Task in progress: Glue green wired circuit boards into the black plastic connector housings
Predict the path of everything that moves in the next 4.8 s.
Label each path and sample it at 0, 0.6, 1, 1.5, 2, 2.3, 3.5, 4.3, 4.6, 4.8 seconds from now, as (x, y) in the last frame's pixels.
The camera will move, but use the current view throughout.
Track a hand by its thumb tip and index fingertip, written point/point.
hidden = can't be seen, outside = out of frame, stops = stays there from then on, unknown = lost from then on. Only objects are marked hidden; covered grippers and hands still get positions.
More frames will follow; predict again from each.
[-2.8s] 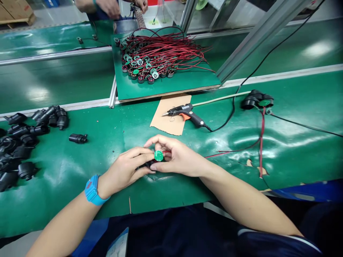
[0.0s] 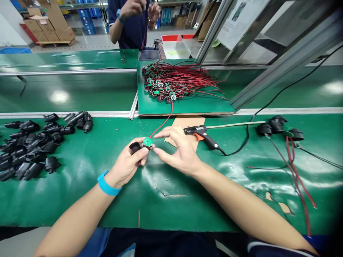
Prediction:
black plastic housing: (135, 148) (124, 166) (151, 203) (152, 171) (162, 173) (163, 166) (164, 168) (168, 166) (173, 166) (169, 165)
green wired circuit board: (147, 143) (145, 158) (176, 170) (177, 172) (193, 159) (196, 154) (176, 161) (176, 161) (179, 166) (180, 162)
left hand: (150, 148)/(149, 142) (152, 165)/(137, 159) (158, 184)/(159, 187) (168, 179)/(157, 171) (168, 184)/(163, 169) (163, 175)/(165, 157) (165, 172)/(166, 162) (159, 169)/(167, 163) (160, 169)/(170, 164) (164, 171)/(166, 157)
right hand: (153, 149)/(153, 138) (168, 178)/(158, 168) (163, 183)/(157, 173) (167, 172)/(167, 171) (178, 164)/(179, 163) (181, 160)/(185, 162) (172, 167)/(167, 160) (165, 172)/(164, 160) (167, 173)/(165, 160) (168, 174)/(164, 163)

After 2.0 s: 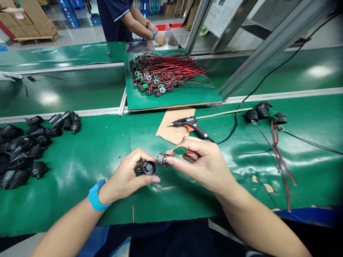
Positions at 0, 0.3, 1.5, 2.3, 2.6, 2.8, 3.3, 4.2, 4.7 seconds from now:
black plastic housing: (147, 168) (148, 161) (149, 164) (152, 163) (156, 162) (152, 160) (242, 116) (263, 112) (263, 112)
green wired circuit board: (180, 151) (184, 145) (165, 153) (164, 154) (168, 159) (168, 155) (274, 121) hidden hidden
black plastic housing: hidden hidden hidden hidden hidden hidden hidden (125, 136) (132, 148)
left hand: (158, 178)/(153, 164) (153, 170)/(154, 151) (156, 167)/(156, 156) (150, 164)/(156, 157) (151, 164)/(159, 158) (154, 165)/(155, 151) (93, 126)/(89, 118) (127, 137)/(126, 126) (135, 144)/(140, 138)
right hand: (165, 157)/(166, 157) (168, 153)/(172, 155) (161, 161)/(156, 154) (153, 166)/(153, 154) (156, 167)/(154, 155) (157, 169)/(154, 158) (238, 124)/(247, 120) (175, 95)/(173, 92) (156, 99)/(155, 98)

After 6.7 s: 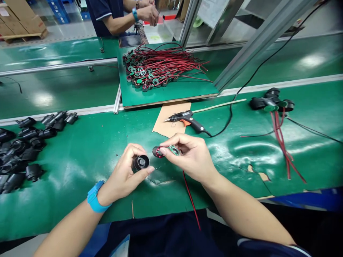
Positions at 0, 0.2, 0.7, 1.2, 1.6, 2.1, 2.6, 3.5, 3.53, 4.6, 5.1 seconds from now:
black plastic housing: (140, 163) (147, 165) (147, 181) (142, 164) (143, 160) (143, 163) (145, 158) (147, 159) (148, 158) (247, 106) (247, 106)
green wired circuit board: (174, 150) (176, 153) (168, 176) (165, 162) (163, 157) (157, 152) (154, 150) (158, 150) (158, 151) (244, 111) (244, 111)
left hand: (151, 168)/(145, 158) (155, 176)/(153, 157) (157, 189)/(158, 180) (151, 163)/(148, 152) (148, 162)/(145, 153) (153, 166)/(148, 154) (151, 160)/(149, 152) (149, 161)/(150, 153) (149, 161)/(149, 154) (67, 127)/(60, 119) (83, 132)/(84, 128)
right hand: (159, 149)/(159, 149) (159, 153)/(160, 151) (159, 177)/(154, 175) (153, 158)/(156, 161) (153, 157)/(154, 158) (160, 152)/(160, 157) (155, 157)/(150, 147) (150, 162)/(147, 152) (149, 163)/(147, 153) (201, 100)/(202, 97) (143, 91)/(142, 88)

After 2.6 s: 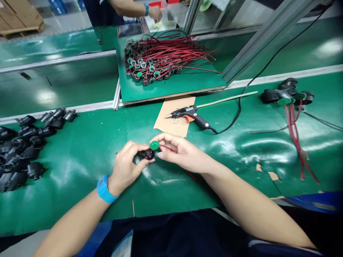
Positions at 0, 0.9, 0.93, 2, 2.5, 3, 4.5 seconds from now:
black plastic housing: (146, 153) (148, 154) (149, 153) (259, 97) stops
green wired circuit board: (154, 146) (158, 146) (159, 147) (254, 102) stops
black plastic housing: hidden hidden hidden hidden (77, 129) (118, 154) (141, 178)
green wired circuit board: hidden hidden hidden hidden hidden (137, 112) (163, 161)
left hand: (151, 156)/(149, 149) (148, 158)/(149, 150) (149, 158)/(149, 150) (64, 123)/(57, 115) (79, 128)/(81, 124) (122, 128)/(133, 129) (147, 156)/(152, 151)
right hand: (155, 154)/(150, 144) (149, 160)/(147, 149) (149, 161)/(147, 150) (207, 90)/(208, 87) (142, 83)/(142, 79) (136, 120)/(131, 111) (155, 157)/(149, 155)

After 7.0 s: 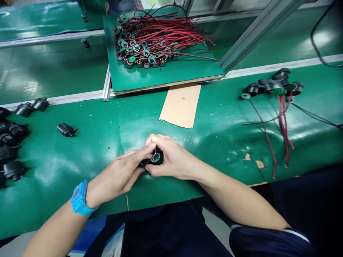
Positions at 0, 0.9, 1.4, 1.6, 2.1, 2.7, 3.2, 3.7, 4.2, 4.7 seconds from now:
black plastic housing: (147, 161) (249, 92) (244, 93) stops
black plastic housing: (66, 130) (66, 130) (86, 126) (87, 130) (95, 149) (122, 161) (123, 159) (141, 163) (139, 168) (135, 159)
green wired circuit board: hidden hidden hidden hidden (122, 132) (158, 156) (154, 159) (171, 148) (160, 165) (146, 154)
left hand: (141, 168)/(151, 142) (76, 129)/(69, 125) (92, 128)/(90, 118) (98, 126)/(100, 119) (110, 136)/(121, 135) (143, 174)/(142, 156) (144, 165)/(140, 148) (146, 179)/(145, 154) (150, 178)/(155, 168) (145, 167)/(147, 151)
right hand: (148, 165)/(150, 154) (225, 90)/(235, 89) (145, 63)/(144, 65) (137, 70)/(139, 71) (124, 143)/(105, 133) (139, 161)/(138, 156) (142, 156)/(139, 153) (151, 152)/(149, 148) (153, 170)/(144, 168) (153, 150)/(142, 146)

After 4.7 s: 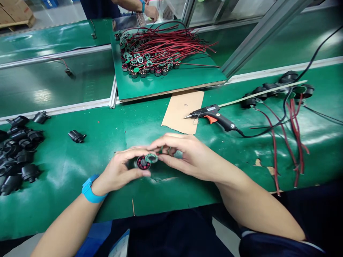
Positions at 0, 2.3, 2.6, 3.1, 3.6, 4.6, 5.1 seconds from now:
black plastic housing: (140, 163) (311, 91) (298, 101) (298, 101) (298, 101) hidden hidden
black plastic housing: (76, 136) hidden hidden (96, 132) (104, 156) (108, 164) (117, 171)
green wired circuit board: hidden hidden hidden hidden (125, 140) (146, 152) (152, 153)
right hand: (158, 154)/(147, 150) (310, 88)/(328, 83) (207, 77)/(208, 72) (153, 76)/(154, 76) (131, 157)/(128, 149) (142, 159)/(140, 154) (137, 169)/(140, 164)

